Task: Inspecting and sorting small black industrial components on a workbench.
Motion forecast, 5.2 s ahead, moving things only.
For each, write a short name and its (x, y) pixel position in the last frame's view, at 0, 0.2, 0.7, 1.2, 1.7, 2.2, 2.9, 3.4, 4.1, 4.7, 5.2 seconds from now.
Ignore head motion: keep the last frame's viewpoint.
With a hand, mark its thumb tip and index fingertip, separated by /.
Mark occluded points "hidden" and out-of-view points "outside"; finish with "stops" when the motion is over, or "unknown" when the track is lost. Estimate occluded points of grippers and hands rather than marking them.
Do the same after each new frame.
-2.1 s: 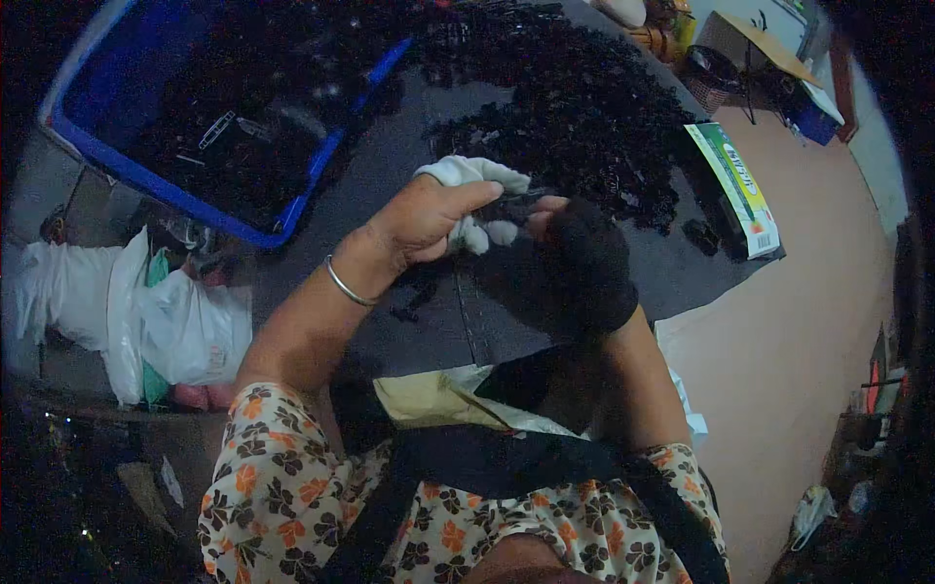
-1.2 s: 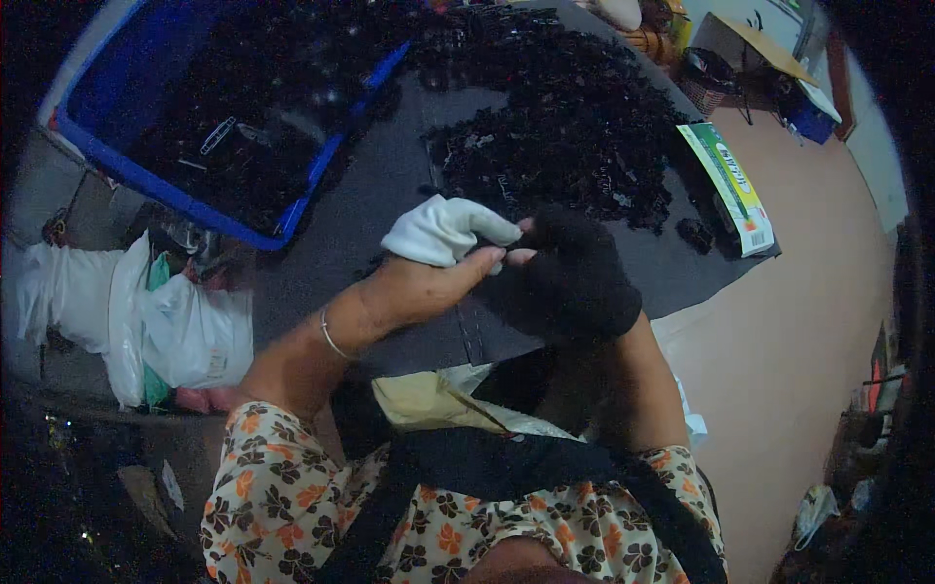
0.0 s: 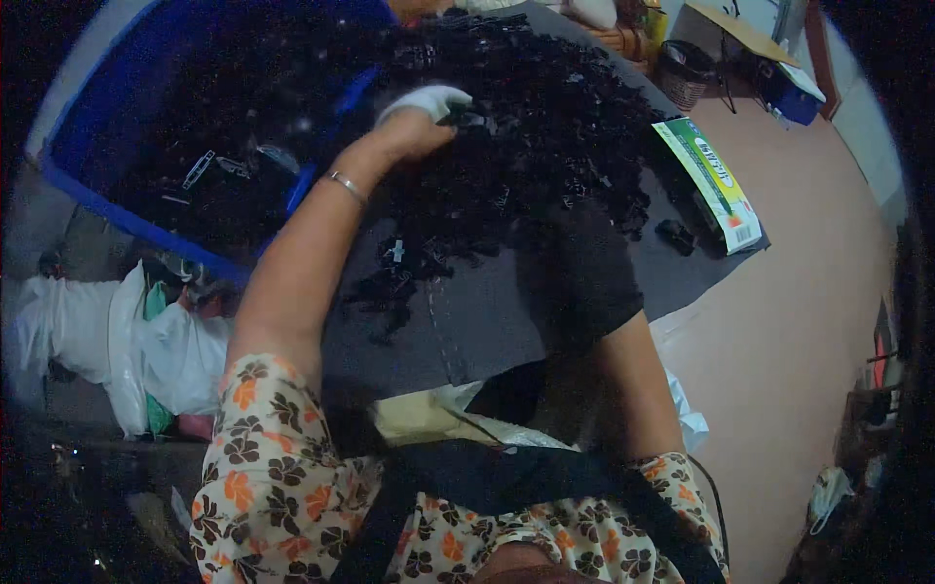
black hair clip: hidden (456, 144) (452, 170) (486, 213) (495, 230) (505, 199) (494, 225) (482, 263) hidden hidden hidden
left hand: (454, 128)/(468, 101) (441, 156)/(461, 122) (436, 178)/(448, 158) (476, 222)/(492, 195) (492, 244)/(503, 209) (485, 246)/(495, 219) (478, 259)/(482, 225) (465, 280)/(475, 256) (493, 43)/(496, 24) (451, 98)/(438, 81) (412, 207)/(412, 182)
right hand: (535, 237)/(538, 221) (517, 236)/(517, 221) (535, 243)/(542, 230) (518, 227)/(515, 209) (517, 234)/(514, 219) (500, 243)/(505, 248) (476, 270)/(487, 262) (491, 281)/(495, 257) (511, 301)/(514, 267) (501, 285)/(503, 242) (511, 258)/(513, 230)

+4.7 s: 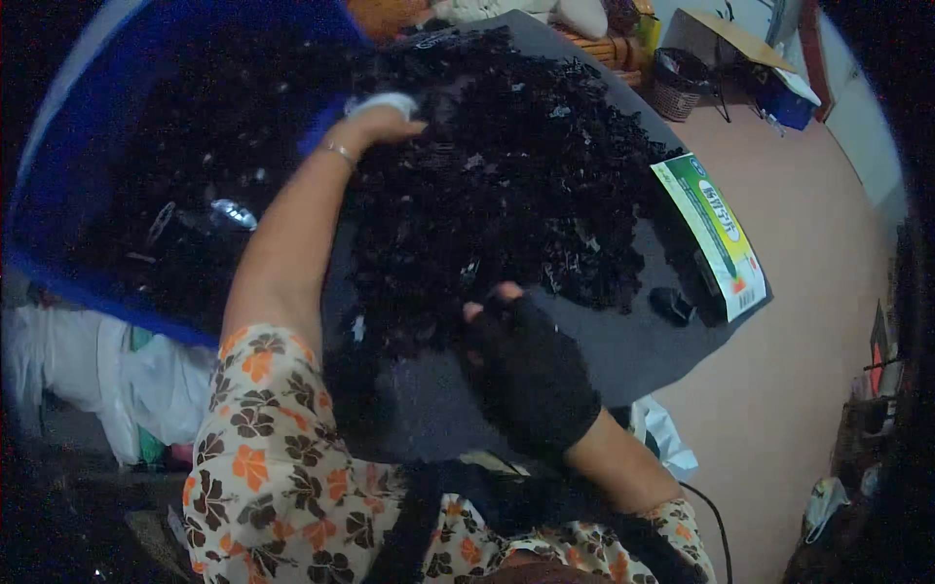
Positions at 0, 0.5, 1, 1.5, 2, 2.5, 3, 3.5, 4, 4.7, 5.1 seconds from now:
black hair clip: hidden hidden hidden (374, 245) (414, 335) (428, 356) (427, 374) (441, 393) hidden hidden hidden
black hair clip: hidden hidden hidden hidden hidden hidden hidden hidden hidden (409, 309) (428, 341)
left hand: (424, 129)/(410, 109) (379, 268)/(378, 239) (318, 339)/(309, 305) (357, 268)/(363, 234) (391, 344)/(394, 309) (426, 372)/(432, 334) (414, 389)/(426, 359) (432, 409)/(440, 376) (378, 218)/(401, 188) (399, 322)/(400, 291) (420, 353)/(429, 313)
right hand: (474, 363)/(475, 316) (484, 335)/(486, 303) (502, 330)/(506, 306) (502, 306)/(494, 289) (485, 331)/(475, 315) (462, 381)/(451, 367) (463, 390)/(448, 385) (455, 409)/(464, 370) (490, 341)/(490, 321) (459, 345)/(458, 330) (458, 353)/(454, 331)

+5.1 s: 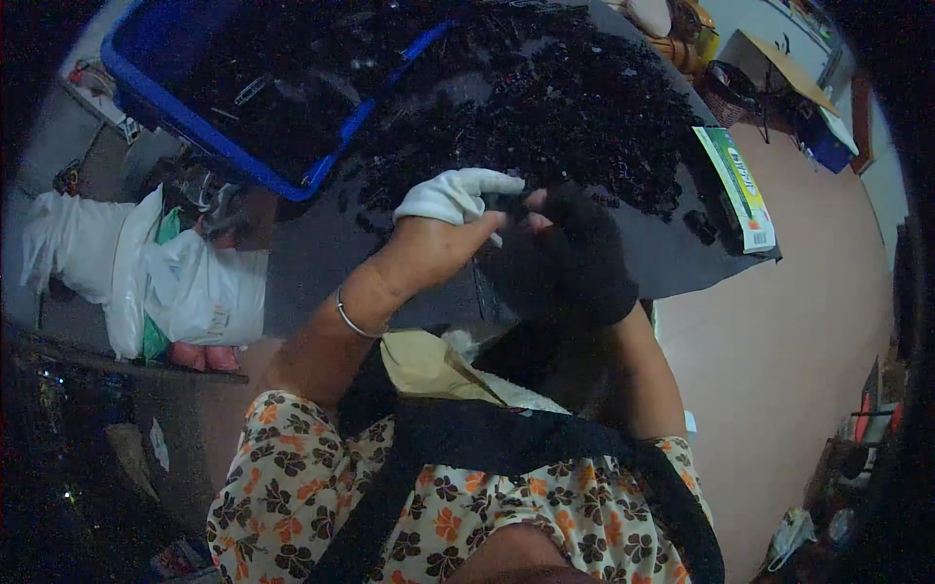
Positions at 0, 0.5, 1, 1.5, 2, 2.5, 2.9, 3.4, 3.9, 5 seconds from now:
black hair clip: (510, 204) (509, 210) (507, 251) hidden hidden hidden hidden hidden hidden hidden
black hair clip: hidden hidden hidden hidden hidden (447, 161) (441, 161) (477, 190) (499, 214) (496, 226)
left hand: (501, 213)/(514, 184) (506, 219)/(512, 194) (490, 261)/(498, 240) (411, 153)/(411, 139) (409, 167)/(408, 148) (431, 180)/(431, 162) (439, 170)/(435, 142) (472, 197)/(481, 167) (490, 222)/(500, 193) (478, 251)/(486, 226)
right hand: (534, 218)/(534, 199) (531, 221)/(527, 212) (514, 264)/(520, 238) (516, 226)/(520, 208) (508, 227)/(513, 220) (506, 234)/(512, 222) (512, 237)/(515, 217) (527, 234)/(532, 215) (515, 248)/(526, 223) (503, 238)/(512, 219)

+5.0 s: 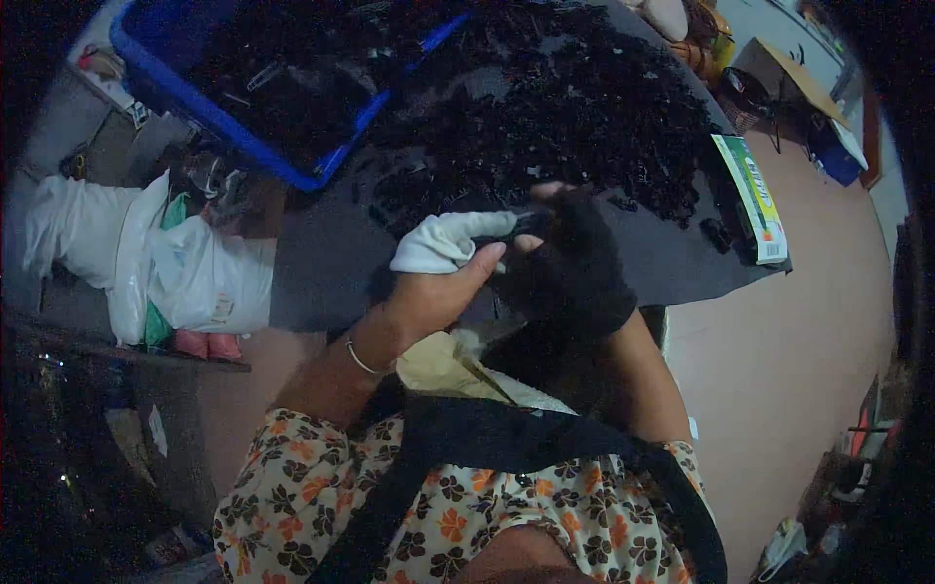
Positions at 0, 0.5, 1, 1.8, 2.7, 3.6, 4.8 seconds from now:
black hair clip: hidden hidden (443, 153) (507, 216) (520, 200) hidden hidden
left hand: (502, 251)/(510, 225) (386, 179)/(390, 154) (427, 166)/(429, 146) (492, 226)/(498, 194) (509, 252)/(518, 217) (435, 150)/(439, 122) (459, 178)/(471, 160)
right hand: (527, 238)/(536, 219) (551, 249)/(557, 233) (551, 202)/(551, 173) (530, 248)/(526, 238) (523, 234)/(525, 221) (552, 234)/(557, 222) (551, 220)/(544, 199)

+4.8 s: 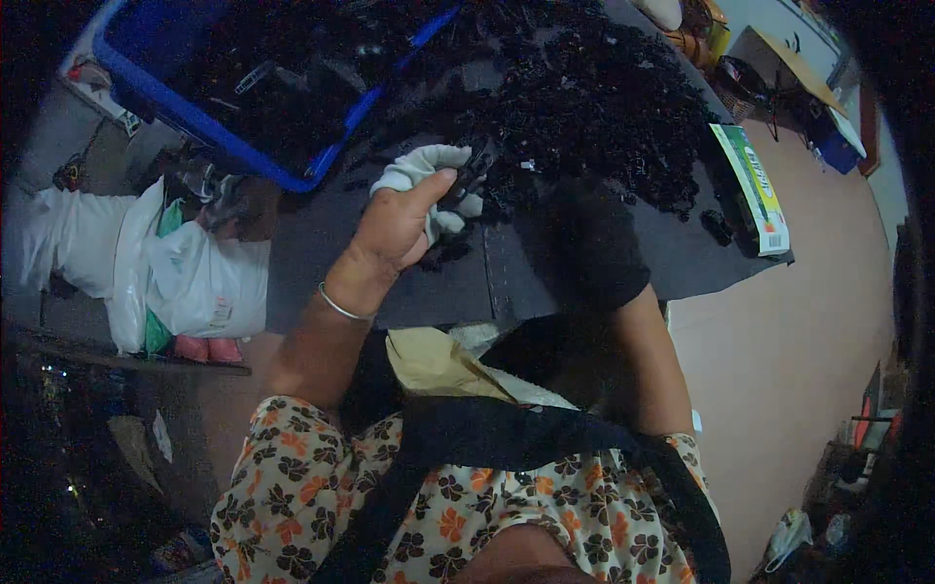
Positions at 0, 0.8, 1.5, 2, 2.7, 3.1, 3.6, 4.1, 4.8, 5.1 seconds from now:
black hair clip: (465, 181) (501, 213) (504, 216) (512, 254) hidden hidden hidden hidden hidden hidden
black hair clip: hidden hidden hidden hidden hidden (448, 178) (498, 205) (510, 211) (520, 199) (512, 242)
left hand: (449, 172)/(462, 154) (484, 226)/(496, 188) (494, 230)/(497, 205) (490, 265)/(500, 247) (400, 137)/(398, 120) (446, 167)/(445, 155) (486, 215)/(495, 183) (500, 227)/(504, 196) (499, 239)/(505, 202) (496, 257)/(506, 235)
right hand: (545, 212)/(537, 191) (529, 231)/(530, 210) (524, 247)/(519, 232) (518, 266)/(524, 241) (517, 219)/(521, 201) (541, 210)/(550, 202) (536, 229)/(539, 215) (525, 240)/(530, 223) (520, 220)/(525, 216) (518, 251)/(523, 230)

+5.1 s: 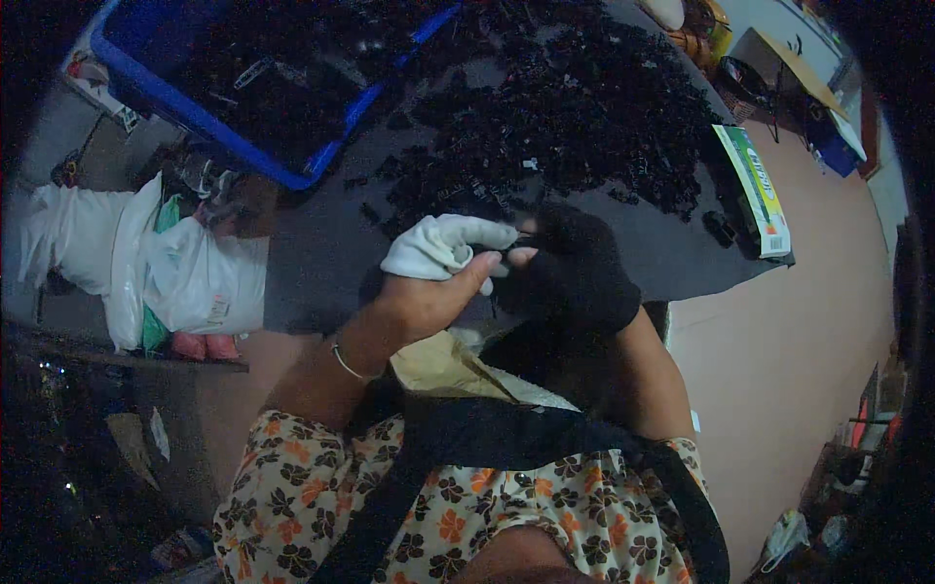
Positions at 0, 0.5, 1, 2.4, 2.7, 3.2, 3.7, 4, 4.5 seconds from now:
black hair clip: (513, 244) (498, 250) (475, 229) (504, 216) (501, 239) (496, 270) hidden hidden hidden
left hand: (497, 259)/(507, 237) (489, 271)/(499, 228) (481, 243)/(485, 212) (487, 211)/(500, 199) (491, 242)/(503, 223) (485, 280)/(498, 256) (459, 195)/(452, 145) (494, 139)/(500, 99) (444, 145)/(452, 125)
right hand: (519, 253)/(524, 232) (521, 253)/(521, 245) (513, 268)/(511, 237) (516, 261)/(516, 249) (522, 258)/(521, 245) (500, 282)/(505, 262) (524, 233)/(529, 208) (531, 222)/(531, 203) (534, 227)/(541, 206)

